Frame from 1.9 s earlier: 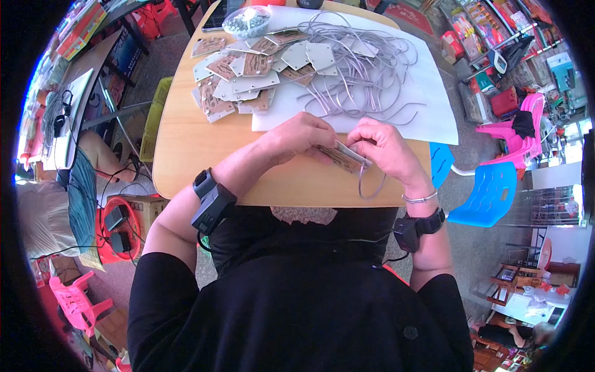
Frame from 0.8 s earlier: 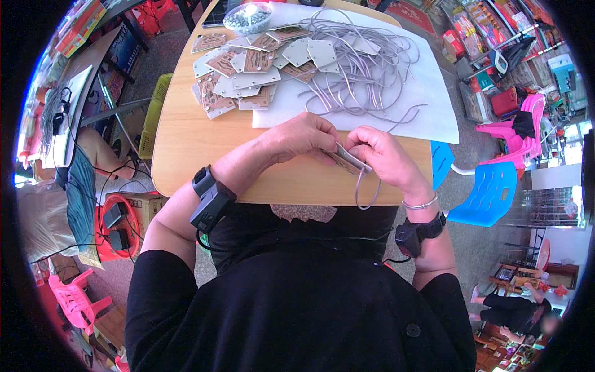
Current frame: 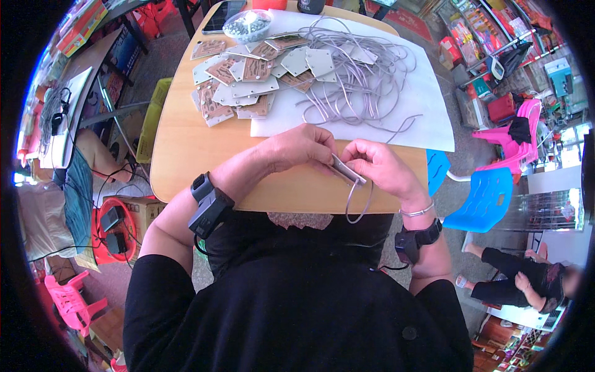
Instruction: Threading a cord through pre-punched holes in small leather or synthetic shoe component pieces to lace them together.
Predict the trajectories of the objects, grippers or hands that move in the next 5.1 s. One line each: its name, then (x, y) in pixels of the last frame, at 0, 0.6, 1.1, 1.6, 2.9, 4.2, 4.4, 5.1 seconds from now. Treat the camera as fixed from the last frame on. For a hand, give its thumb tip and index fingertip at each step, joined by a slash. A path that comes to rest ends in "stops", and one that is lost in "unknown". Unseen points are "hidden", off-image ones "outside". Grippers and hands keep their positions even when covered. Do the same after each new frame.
right hand: (347, 165)/(343, 165) (345, 164)/(341, 167) (351, 157)/(347, 156) (342, 166)/(338, 170) (346, 154)/(340, 156) (346, 154)/(345, 163) (347, 156)/(347, 169) (345, 157)/(340, 149)

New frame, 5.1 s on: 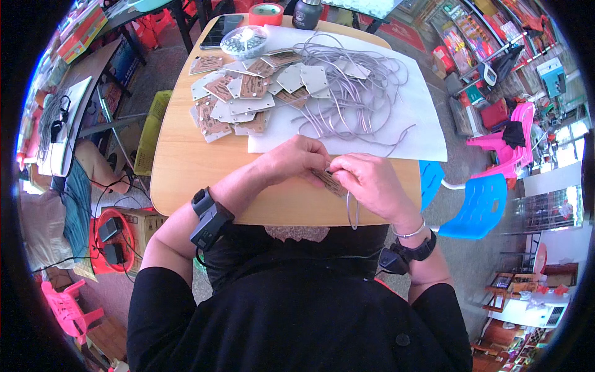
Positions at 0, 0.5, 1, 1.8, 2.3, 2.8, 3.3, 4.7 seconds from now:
brown and grey punched leather piece: (332, 182) (338, 187) (335, 173) (319, 171) (337, 191) (323, 174) (331, 176) (334, 148)
grey cord: (352, 214) (349, 165) (353, 168) (337, 137) (345, 154) (316, 147) (327, 148) (332, 144)
left hand: (327, 165)/(328, 166) (330, 173)/(329, 173) (327, 153)/(325, 156) (329, 153)/(329, 158) (331, 174)/(328, 175) (313, 153)/(312, 155) (322, 157)/(318, 161) (321, 136)/(321, 139)
right hand: (340, 171)/(335, 164) (354, 147)/(356, 147) (368, 180)/(368, 171) (327, 157)/(333, 152) (355, 123)/(361, 125) (381, 316)/(392, 310) (443, 139)/(437, 137) (343, 159)/(347, 157)

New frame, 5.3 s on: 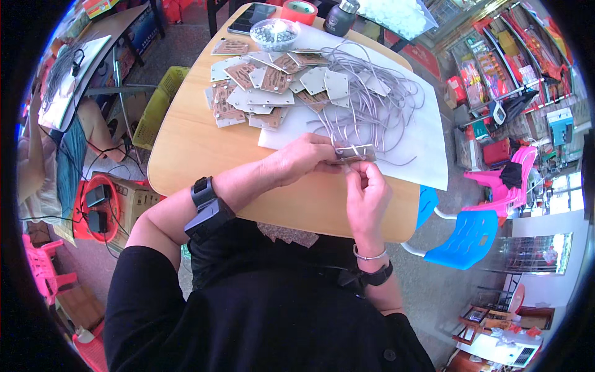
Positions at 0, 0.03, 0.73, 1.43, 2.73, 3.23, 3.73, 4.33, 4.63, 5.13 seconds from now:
brown and grey punched leather piece: (353, 154) (353, 154) (352, 150) (349, 148) (342, 157) (351, 173) (345, 175) (331, 183) (332, 184) (348, 180)
grey cord: (348, 156) (348, 157) (348, 153) (345, 147) (356, 148) (344, 165) (345, 176) (320, 142) (329, 152) (326, 161)
left hand: (336, 151)/(343, 155) (337, 152)/(343, 155) (342, 149)/(343, 161) (341, 151)/(345, 154) (332, 160)/(337, 161) (340, 169)/(356, 160) (336, 174)/(348, 169) (345, 173)/(341, 182) (342, 176)/(336, 184) (339, 178)/(352, 173)
right hand: (351, 167)/(352, 171) (351, 167)/(352, 171) (357, 163)/(356, 166) (354, 161)/(361, 155) (365, 160)/(367, 157) (393, 177)/(382, 173) (387, 177)/(385, 173) (344, 169)/(348, 163) (345, 165)/(349, 160) (391, 140)/(385, 132)

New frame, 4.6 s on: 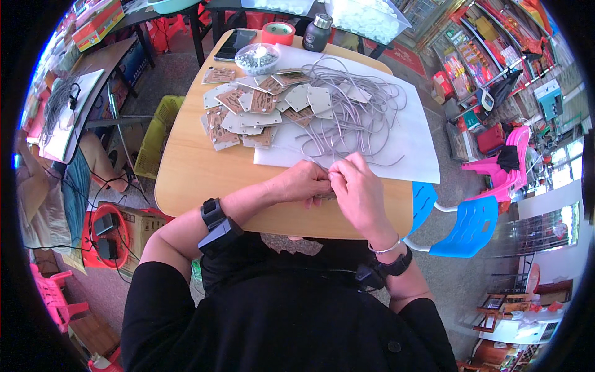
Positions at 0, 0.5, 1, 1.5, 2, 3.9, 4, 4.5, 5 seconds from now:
brown and grey punched leather piece: (325, 194) (340, 189) (339, 193) (357, 165) (329, 167) (330, 180) (327, 186) (300, 204) (321, 129)
grey cord: (318, 165) (318, 174) (307, 181) (353, 164) (348, 162) (346, 151) (345, 149) (359, 164) (312, 114)
left hand: (334, 185)/(330, 194) (331, 188)/(344, 182) (333, 179)/(336, 181) (336, 169)/(333, 168) (332, 155)/(338, 154) (334, 176)/(340, 164) (325, 184)/(336, 167) (304, 209)/(317, 202) (314, 124)/(314, 113)
right hand: (334, 175)/(337, 169) (371, 145)/(365, 139) (347, 197)/(352, 181) (368, 171)/(370, 165) (361, 161)/(353, 165) (357, 129)/(353, 130) (352, 130)/(348, 129) (394, 128)/(384, 132) (392, 124)/(404, 125)

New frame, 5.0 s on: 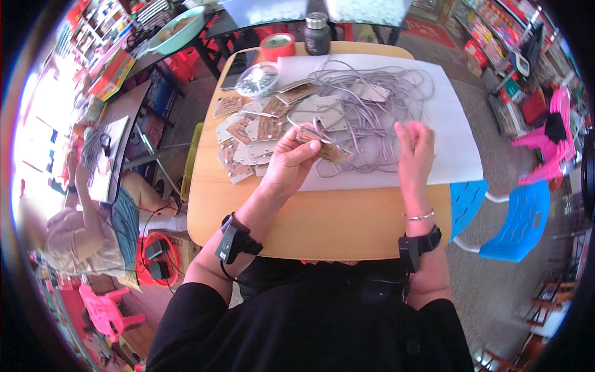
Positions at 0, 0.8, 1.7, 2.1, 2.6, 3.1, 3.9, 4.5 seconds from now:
brown and grey punched leather piece: (324, 147) (337, 186) (350, 199) (335, 155) (332, 157) (348, 154) (342, 158) (346, 151)
grey cord: (311, 133) (333, 156) (348, 160) (316, 142) (321, 144) (315, 144) (323, 150) (327, 141)
left hand: (315, 143)/(314, 131) (348, 174)/(339, 167) (355, 194)/(352, 180) (327, 150)/(326, 140) (316, 136)/(327, 142) (321, 153)/(335, 147) (319, 151)/(336, 151) (320, 146)/(331, 145)
right hand: (408, 121)/(424, 120) (345, 165)/(347, 167) (360, 143)/(355, 155) (346, 163)/(355, 161) (346, 165)/(358, 167) (362, 148)/(363, 148) (357, 157)/(361, 151) (360, 154)/(362, 149)

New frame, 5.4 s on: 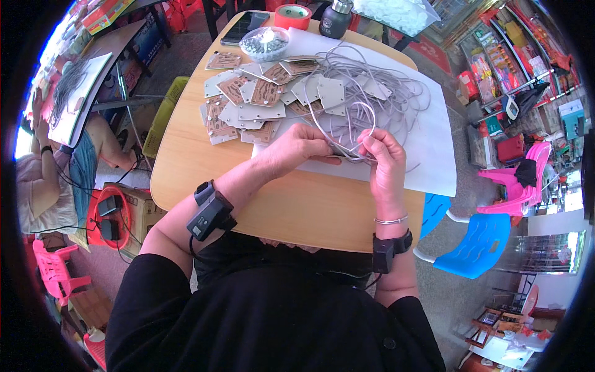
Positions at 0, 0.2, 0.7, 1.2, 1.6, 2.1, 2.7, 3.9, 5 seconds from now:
brown and grey punched leather piece: (350, 156) (350, 160) (353, 162) (345, 158) (349, 164) (345, 156) (347, 154) (336, 144) (347, 139)
grey cord: (349, 144) (349, 146) (339, 146) (332, 142) (335, 144) (323, 105) (424, 160) (338, 142) (336, 157)
left hand: (330, 149)/(337, 149) (329, 149)/(338, 152) (335, 150)/(338, 155) (325, 145)/(330, 149) (333, 148)/(336, 153) (336, 142)/(337, 149) (332, 134)/(340, 143) (330, 131)/(339, 136) (333, 129)/(338, 134)
right hand: (369, 138)/(365, 137) (366, 136)/(364, 137) (389, 146)/(390, 140) outside (256, 355)/(226, 345) (347, 122)/(340, 127) (487, 172)/(480, 158) (342, 151)/(346, 152) (341, 146)/(337, 149)

